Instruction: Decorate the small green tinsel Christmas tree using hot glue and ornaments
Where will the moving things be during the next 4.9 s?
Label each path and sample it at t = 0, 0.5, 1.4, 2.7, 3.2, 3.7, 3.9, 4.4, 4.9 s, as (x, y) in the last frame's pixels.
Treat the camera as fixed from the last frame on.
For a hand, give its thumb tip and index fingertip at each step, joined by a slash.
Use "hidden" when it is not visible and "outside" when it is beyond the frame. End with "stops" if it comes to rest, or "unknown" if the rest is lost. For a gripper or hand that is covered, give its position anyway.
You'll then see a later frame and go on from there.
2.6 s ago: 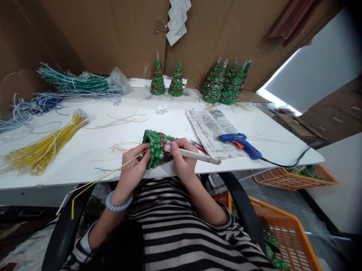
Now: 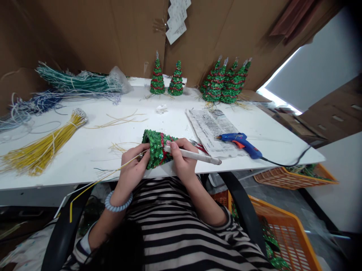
long white stick tool: (192, 155) (192, 155) (192, 155) (192, 154) (192, 156) (194, 160) (191, 161) (187, 168) (183, 174)
left hand: (151, 149)/(155, 148) (151, 148)/(155, 148) (151, 149)/(155, 149) (152, 149)/(155, 149) (95, 138)/(86, 128) unknown
right hand: (172, 143)/(169, 152) (172, 142)/(169, 153) (172, 143)/(170, 153) (170, 142)/(168, 152) (171, 144)/(170, 154) (171, 151)/(169, 157) (168, 152)/(167, 157) (164, 164)/(160, 157) (162, 165)/(156, 160)

